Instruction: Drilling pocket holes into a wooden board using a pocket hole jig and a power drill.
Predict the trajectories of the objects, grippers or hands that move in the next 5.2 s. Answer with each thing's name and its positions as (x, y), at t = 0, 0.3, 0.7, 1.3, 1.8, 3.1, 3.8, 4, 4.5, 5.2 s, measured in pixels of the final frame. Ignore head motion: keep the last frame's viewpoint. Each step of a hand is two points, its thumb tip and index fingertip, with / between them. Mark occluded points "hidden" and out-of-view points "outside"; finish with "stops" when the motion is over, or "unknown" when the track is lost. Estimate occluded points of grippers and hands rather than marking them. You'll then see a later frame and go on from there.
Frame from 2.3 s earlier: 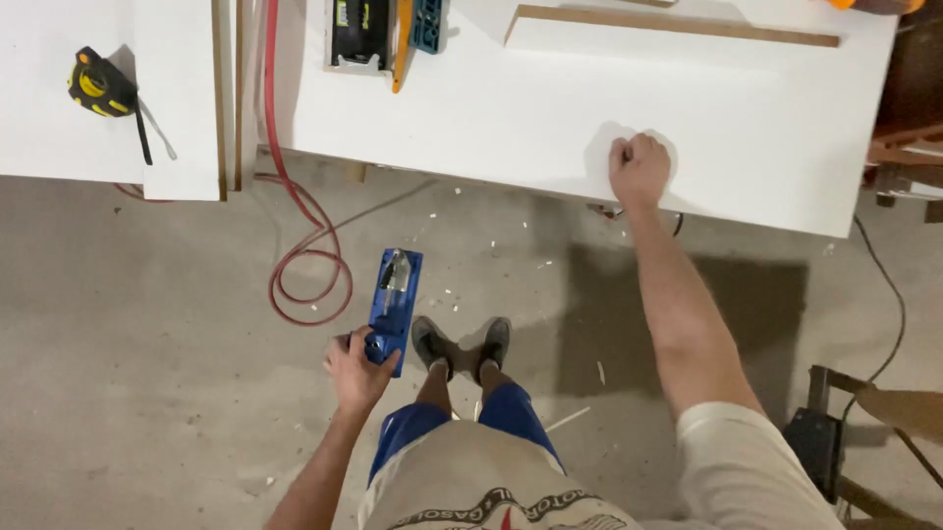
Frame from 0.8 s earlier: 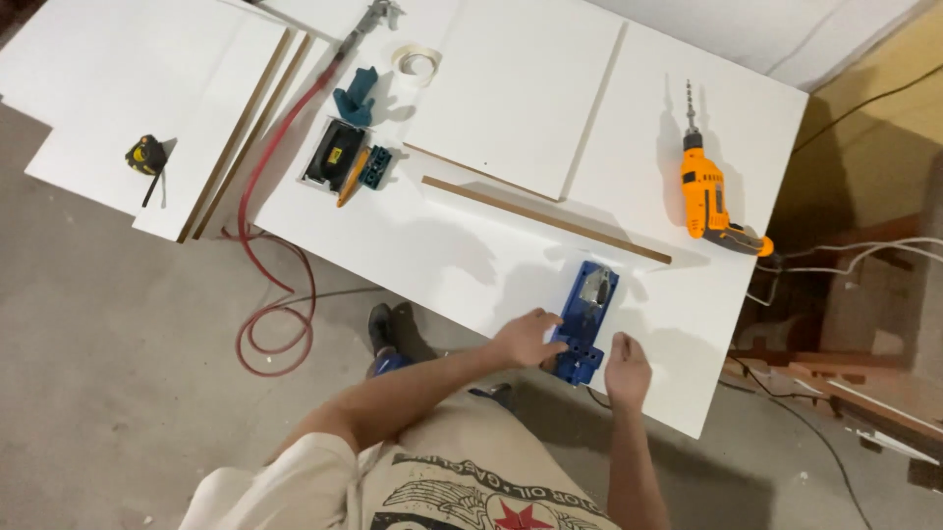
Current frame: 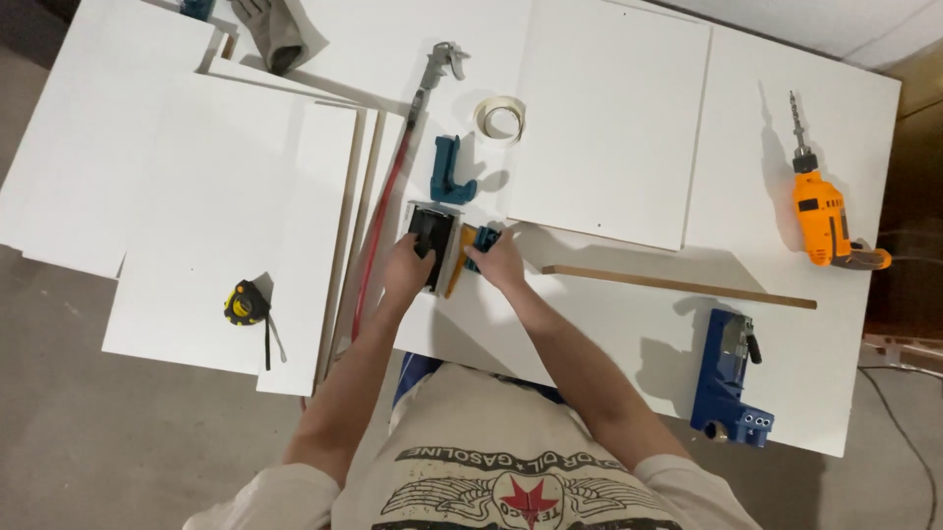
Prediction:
black sanding block: (430, 244) (415, 247) (414, 248) (414, 248) (414, 248) (414, 248) (414, 248) (414, 248) (418, 241) (413, 230)
orange plastic scraper: (460, 259) (460, 259) (460, 259) (460, 259) (460, 259) (460, 259) (460, 259) (460, 259) (469, 251) (508, 303)
small teal plastic edge trimmer: (483, 246) (507, 214) (504, 161) (538, 231) (505, 274) (502, 244) (504, 294) (481, 273) (466, 288) (504, 336)
L-shaped teal plastic tool: (448, 174) (448, 174) (455, 169) (515, 229) (494, 286) (464, 238) (490, 306) (469, 293) (457, 302) (483, 352)
roll of white edge banding: (501, 119) (501, 119) (501, 119) (496, 121) (409, 81) outside (368, 217) (382, 283) (404, 249) (421, 236)
small teal plastic block: (197, 7) (197, 7) (197, 7) (197, 7) (197, 7) outside (399, 229) (413, 291) (422, 257) (428, 240)
left hand: (433, 250)/(416, 240) (430, 229)/(410, 213) (446, 191)/(447, 178) (487, 145)/(487, 135) (428, 112)/(424, 116) (176, 3)/outside (402, 244)/(369, 208) (420, 306)/(386, 285) (428, 274)/(402, 253) (446, 268)/(432, 241)
right hand: (465, 242)/(500, 234) (489, 221)/(495, 222) (481, 154)/(486, 166) (509, 212)/(516, 221) (490, 273)/(491, 271) (470, 223)/(472, 223) (476, 295)/(485, 282) (462, 287)/(473, 270) (445, 304)/(470, 273) (476, 353)/(501, 328)

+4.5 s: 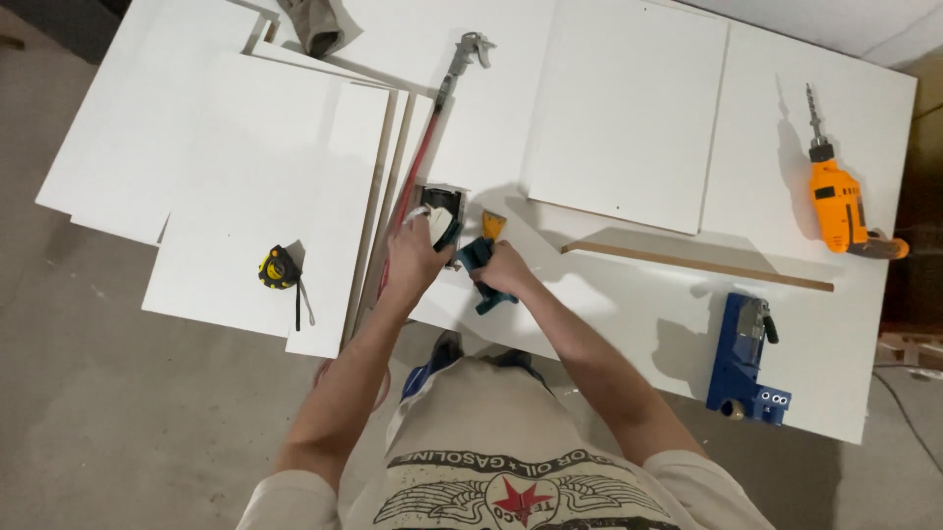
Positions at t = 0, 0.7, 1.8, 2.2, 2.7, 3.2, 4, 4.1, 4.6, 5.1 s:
black sanding block: (442, 221) (436, 213) (524, 261) (820, 408) outside outside outside outside outside outside
orange plastic scraper: (491, 231) (527, 281) (708, 416) outside outside outside outside outside stops
small teal plastic edge trimmer: (486, 269) (521, 315) (677, 448) outside outside outside outside outside outside outside
L-shaped teal plastic tool: (479, 278) (505, 326) (646, 437) outside outside outside outside outside outside outside
roll of white edge banding: (429, 227) (443, 218) (539, 234) (877, 398) outside outside outside outside outside outside
small teal plastic block: (446, 234) (450, 222) (561, 251) (898, 425) outside outside outside outside outside outside
left hand: (452, 251)/(427, 230) (467, 248)/(454, 223) (560, 270)/(549, 235) (890, 453)/(890, 395) outside outside outside outside outside outside
right hand: (467, 278)/(491, 253) (497, 325)/(521, 306) (675, 463)/(684, 443) outside outside outside outside outside outside outside

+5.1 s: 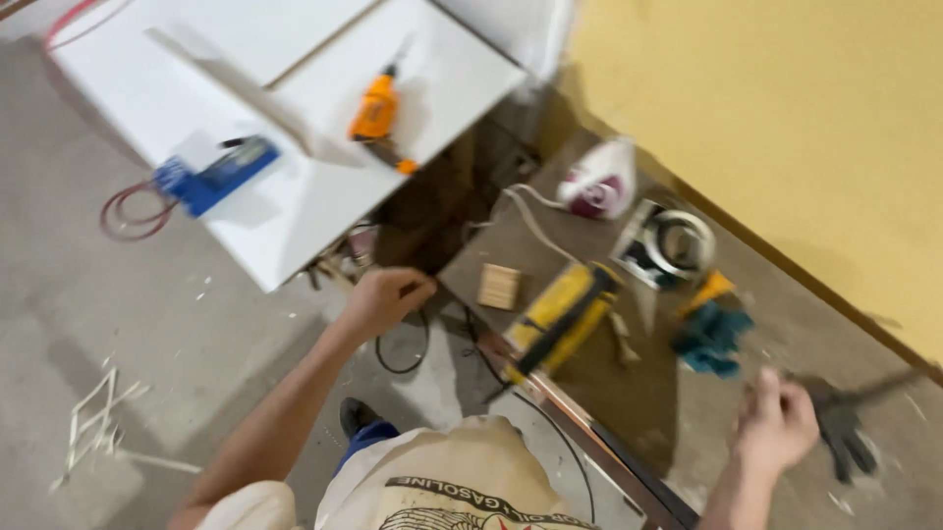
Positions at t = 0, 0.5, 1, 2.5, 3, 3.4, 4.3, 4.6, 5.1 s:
blue pocket hole jig: (215, 174) (215, 174) (215, 174) (189, 148) (184, 139) (190, 135) (173, 115) stops
narrow white board: (233, 94) (233, 94) (233, 94) (233, 94) (233, 94) (242, 63) (126, 6) outside outside
left hand: (432, 288)/(433, 289) (228, 358)/(219, 306) (90, 288)/(82, 301) (116, 169)/(151, 140) (111, 160)/(149, 134) (116, 156)/(158, 132) outside outside outside
right hand: (769, 372)/(763, 395) (190, 290)/(170, 305) (168, 207)/(173, 211) (191, 106)/(215, 106) (212, 96)/(216, 85) (239, 69)/(259, 71) (106, 15)/(144, 28) (92, 18)/outside (66, 12)/outside

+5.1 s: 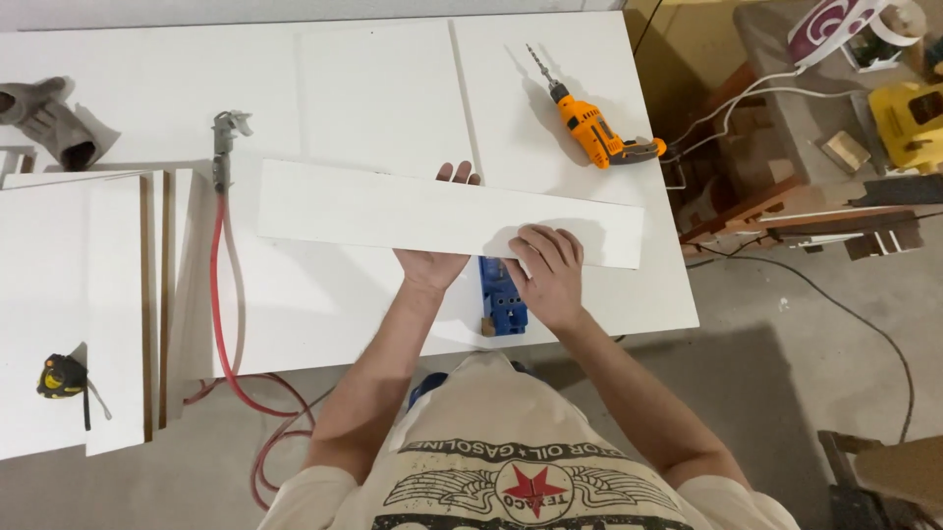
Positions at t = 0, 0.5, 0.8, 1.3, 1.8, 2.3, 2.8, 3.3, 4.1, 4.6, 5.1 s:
blue pocket hole jig: (501, 290) (501, 290) (501, 290) (501, 290) (501, 290) (501, 290) (501, 290) (499, 279) (287, 295) (272, 288) (272, 288)
narrow white board: (451, 215) (446, 185) (498, 136) (504, 147) (480, 172) (486, 162) (537, 184) (660, 198) (601, 189) (533, 195) (498, 116)
left hand: (388, 198)/(445, 163) (416, 170)/(468, 145) (509, 204)/(506, 182) (514, 213)/(511, 193) (480, 214)/(474, 205) (485, 199)/(476, 191) (548, 214)/(537, 198) (509, 329)/(511, 293) (307, 352)/(287, 310) (341, 281)/(321, 257) (483, 206)/(472, 164)
right hand: (502, 254)/(509, 242) (518, 270)/(548, 200) (529, 249)/(580, 195) (545, 241)/(600, 195) (574, 214)/(584, 202) (558, 244)/(565, 238) (575, 219)/(569, 212) (702, 223)/(690, 227) (610, 171)/(614, 173) (539, 164)/(556, 155) (499, 85)/(512, 77)

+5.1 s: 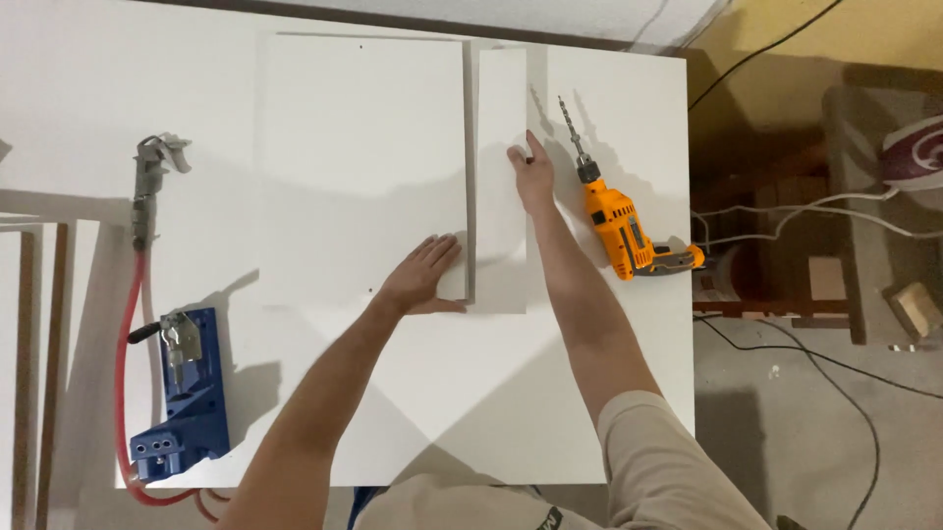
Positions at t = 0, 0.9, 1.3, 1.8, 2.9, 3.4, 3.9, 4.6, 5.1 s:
narrow white board: (502, 180) (489, 172) (488, 175) (488, 176) (489, 169) (509, 165) (598, 336) (539, 318) (540, 319)
left hand: (464, 312)/(459, 249) (465, 303)/(470, 246) (471, 300)/(467, 246) (465, 301)/(468, 253) (469, 297)/(470, 251) (473, 319)/(466, 244) (431, 382)/(441, 371) (400, 307)/(417, 299) (396, 320)/(407, 302)
right hand: (509, 147)/(527, 133) (496, 144)/(509, 131) (495, 145)/(511, 133) (495, 147)/(509, 133) (496, 144)/(511, 131) (534, 129)/(542, 130) (619, 336)/(628, 340) (572, 314)/(572, 326) (553, 358)/(549, 373)

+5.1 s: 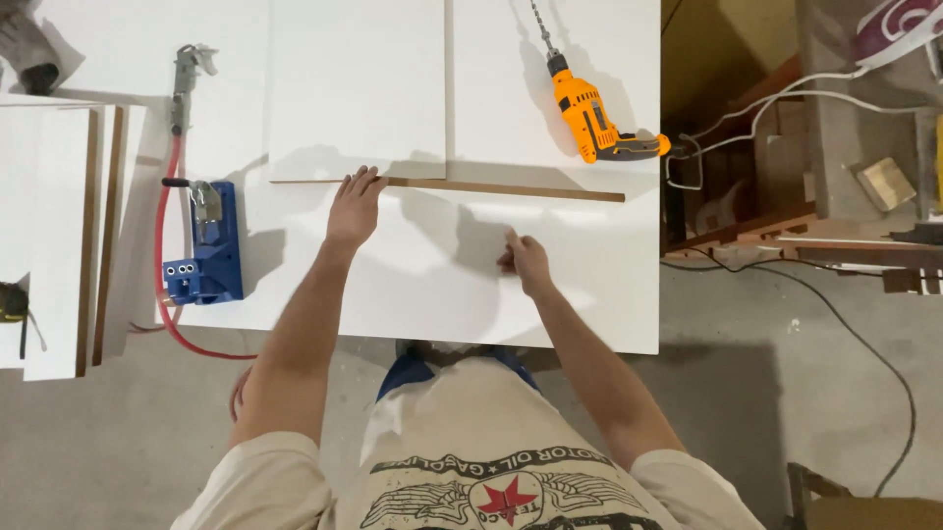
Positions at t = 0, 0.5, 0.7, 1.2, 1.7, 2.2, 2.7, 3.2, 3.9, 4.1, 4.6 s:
blue pocket hole jig: (211, 243) (213, 242) (208, 242) (356, 307) (456, 293) (459, 285) (458, 283) (456, 280) (448, 268) (445, 260) (445, 260)
narrow white board: (498, 193) (484, 193) (484, 193) (484, 193) (484, 193) (484, 193) (489, 181) (479, 181) (434, 186) (412, 245) (407, 272)
left hand: (375, 196)/(384, 180) (234, 295)/(199, 243) (212, 298)/(203, 252) (353, 373)/(370, 331) (455, 355)/(446, 302) (464, 360)/(448, 312) (462, 358)/(448, 311) (463, 349)/(446, 303) (450, 333)/(426, 282) (422, 342)/(418, 320) (404, 281)/(407, 273)
right hand: (507, 226)/(508, 248) (485, 271)/(497, 269) (479, 269)/(493, 267) (436, 316)/(451, 305) (465, 239)/(470, 228) (459, 215)/(467, 222) (507, 188)/(514, 178) (511, 191)/(509, 219) (484, 228)/(497, 212) (454, 262)/(462, 246) (426, 279)/(429, 268)

